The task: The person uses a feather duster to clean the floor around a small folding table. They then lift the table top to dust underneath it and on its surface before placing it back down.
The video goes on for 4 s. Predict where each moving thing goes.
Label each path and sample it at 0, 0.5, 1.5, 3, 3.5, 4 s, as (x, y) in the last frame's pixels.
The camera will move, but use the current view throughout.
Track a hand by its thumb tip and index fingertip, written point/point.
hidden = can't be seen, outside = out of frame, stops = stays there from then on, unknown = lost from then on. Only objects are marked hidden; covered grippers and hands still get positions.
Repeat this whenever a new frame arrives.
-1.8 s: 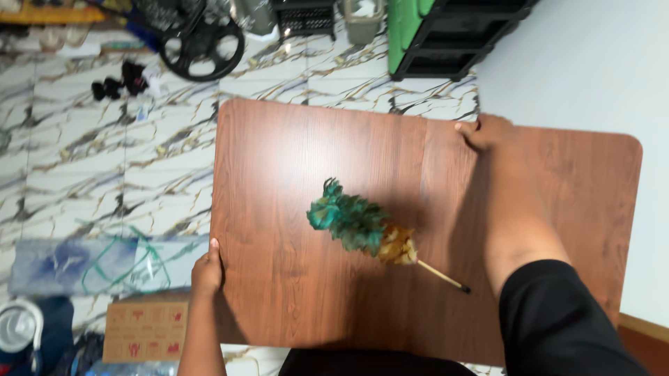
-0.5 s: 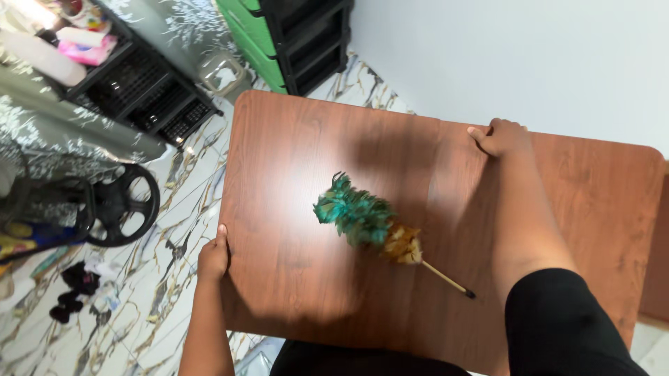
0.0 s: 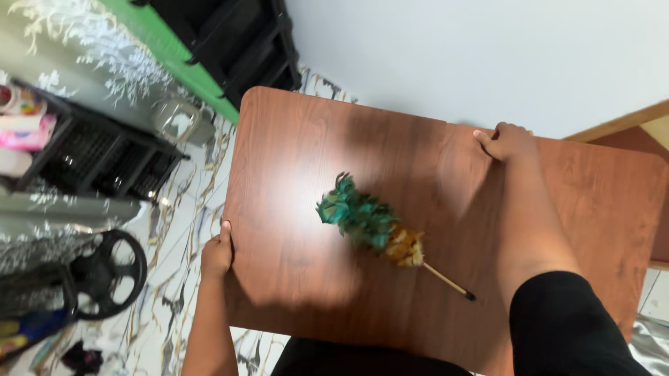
wooden folding table: (441, 240) (450, 225) (405, 189) (409, 165) (409, 176) (401, 173)
left hand: (227, 223)/(230, 242) (247, 172)/(245, 191) (238, 124)/(231, 143) (267, 180)/(252, 191) (347, 230)/(345, 225) (349, 238)/(348, 235)
right hand: (476, 132)/(497, 138) (504, 124)/(520, 135) (477, 115)/(494, 129) (410, 298)/(410, 302) (365, 266)/(389, 246) (361, 266)/(383, 246)

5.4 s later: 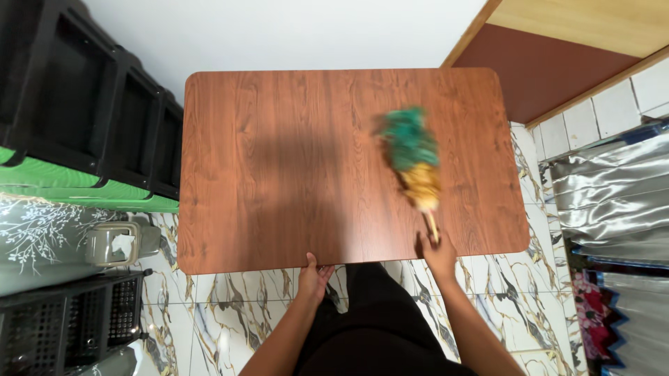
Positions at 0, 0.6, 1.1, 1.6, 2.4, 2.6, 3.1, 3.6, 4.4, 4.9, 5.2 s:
wooden folding table: (348, 162) (339, 183) (329, 158) (326, 128) (327, 114) (326, 113) (326, 118) stops
green and orange feather duster: (416, 169) (448, 219) (454, 170) (448, 119) (443, 92) (441, 86) (418, 129) (365, 229) (351, 217) (344, 211) (340, 213)
left hand: (309, 253)/(314, 249) (296, 273)/(305, 268) (285, 245)/(291, 241) (280, 197)/(284, 196) (278, 166)/(285, 168) (277, 161)/(286, 165) (274, 194)/(283, 196) (265, 282)/(269, 280) (272, 289)/(278, 284) (268, 305)/(273, 299) (268, 302)/(274, 298)
right hand: (422, 236)/(432, 237) (419, 277)/(427, 278) (423, 246)/(432, 247) (419, 199)/(427, 200) (415, 172)/(424, 172) (415, 168)/(424, 170) (432, 209)/(431, 198) (402, 281)/(401, 266) (390, 265)/(385, 250) (385, 258)/(379, 244) (380, 259)/(375, 246)

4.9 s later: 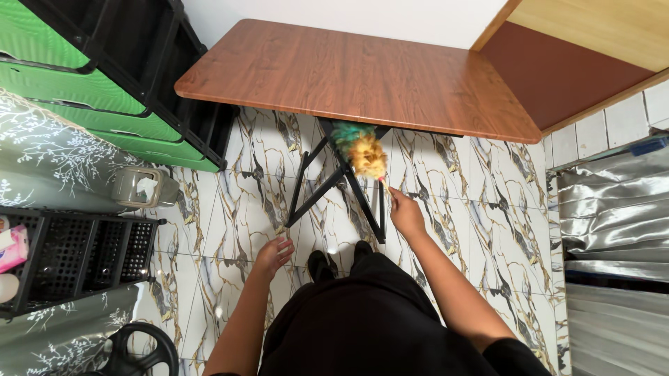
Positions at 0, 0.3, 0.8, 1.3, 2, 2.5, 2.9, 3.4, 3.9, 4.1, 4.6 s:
wooden folding table: (356, 75) (356, 75) (356, 75) (360, 67) (359, 65) (358, 63) (362, 58) (354, 70) stops
green and orange feather duster: (363, 151) (358, 153) (436, 178) (523, 109) (472, 107) (379, 170) (356, 150) (370, 150) (372, 160) (380, 175) (351, 157)
left hand: (280, 237)/(285, 236) (281, 235)/(285, 236) (265, 154)/(273, 154) (288, 98)/(288, 94) (290, 97)/(282, 95) (284, 102)/(283, 100) (283, 100)/(284, 100) (285, 104)/(291, 106) stops
right hand: (393, 202)/(389, 190) (388, 203)/(385, 192) (455, 242)/(451, 242) (445, 147)/(433, 144) (437, 172)/(430, 174) (410, 218)/(410, 211) (375, 188)/(372, 175) (392, 198)/(390, 188) (423, 213)/(411, 193) (441, 220)/(428, 199) (411, 189)/(396, 177)

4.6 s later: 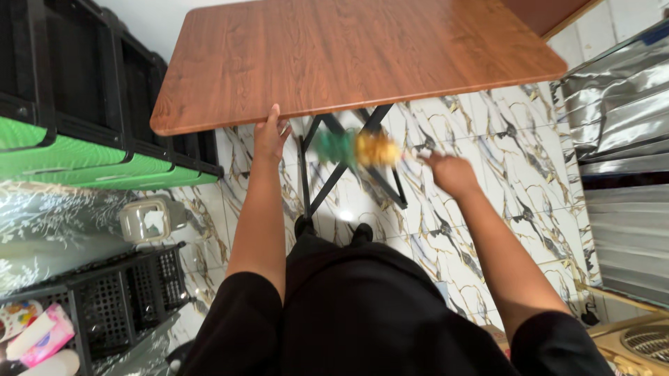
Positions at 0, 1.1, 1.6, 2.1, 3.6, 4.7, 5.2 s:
wooden folding table: (345, 47) (349, 46) (352, 45) (325, 59) (336, 61) (329, 62) (338, 57)
green and orange feather duster: (364, 148) (415, 155) (376, 173) (392, 195) (402, 189) (408, 127) (398, 156)
left hand: (275, 108)/(277, 107) (275, 105)/(278, 108) (274, 107)/(275, 106) (273, 109)/(280, 104) (324, 121)/(314, 113) (329, 120)/(324, 120) (329, 117)/(325, 110)
right hand: (438, 168)/(418, 157) (431, 214)/(430, 201) (396, 225)/(395, 218) (397, 236)/(398, 232) (410, 229)/(409, 223) (407, 181)/(407, 172) (415, 219)/(414, 210)

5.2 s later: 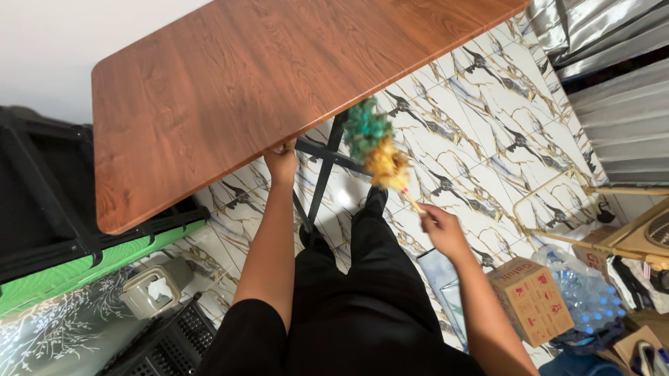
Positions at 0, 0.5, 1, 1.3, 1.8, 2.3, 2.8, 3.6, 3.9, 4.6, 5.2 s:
wooden folding table: (277, 71) (282, 69) (276, 65) (277, 52) (268, 53) (265, 50) (265, 54) (284, 93) (290, 101) (315, 130) (324, 134)
green and orange feather duster: (380, 155) (412, 145) (463, 76) outside outside outside outside (397, 47) (311, 34) (267, 133) (262, 120)
left hand: (293, 137)/(285, 130) (295, 134)/(282, 125) (290, 129)/(279, 123) (300, 136)/(288, 132) (248, 138)/(254, 128) (254, 133)/(249, 127) (256, 132)/(250, 128) (284, 176)/(279, 166) (290, 188)/(279, 179) (317, 243)/(311, 237) (321, 270)/(310, 261)
right hand: (421, 215)/(417, 205) (427, 221)/(423, 211) (413, 153)/(413, 170) (401, 77)/(391, 80) (366, 73)/(380, 75) (366, 69)/(374, 69) (368, 65)/(370, 66) (408, 146)/(401, 155) (391, 102)/(401, 103) (321, 90)/(316, 91) (282, 65)/(283, 25)

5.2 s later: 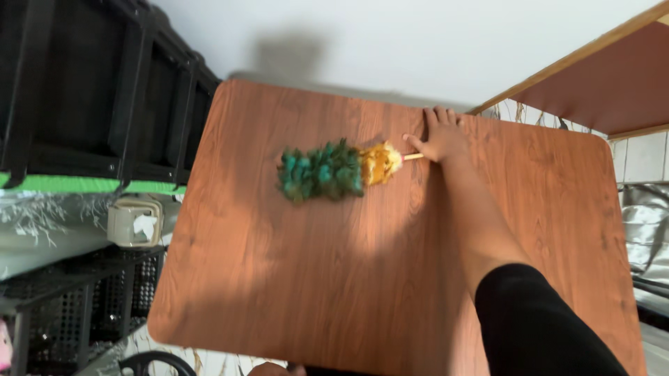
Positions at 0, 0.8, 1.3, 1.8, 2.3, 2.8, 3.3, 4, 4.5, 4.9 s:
wooden folding table: (406, 238) (407, 237) (410, 215) (414, 182) (423, 179) stops
green and orange feather duster: (350, 168) (366, 170) (363, 151) (366, 124) (396, 147) (459, 202) (498, 242) (452, 310) (560, 345) (616, 296)
left hand: (307, 354)/(301, 332) (357, 181)/(360, 153) (350, 159)/(359, 131) (349, 130)/(363, 103) (372, 244)/(372, 204) (316, 273)/(358, 258) (327, 256)/(361, 240) (322, 236)/(342, 214) (322, 241)/(341, 221) (320, 253)/(341, 230)
right hand: (405, 139)/(430, 107) (399, 122)/(434, 111) (399, 103)/(431, 98) (410, 75)/(435, 63) (452, 173)/(453, 163) (492, 275)/(497, 265) (509, 328)/(508, 323) outside/(456, 366) (464, 338)/(454, 352) (512, 277)/(477, 263)

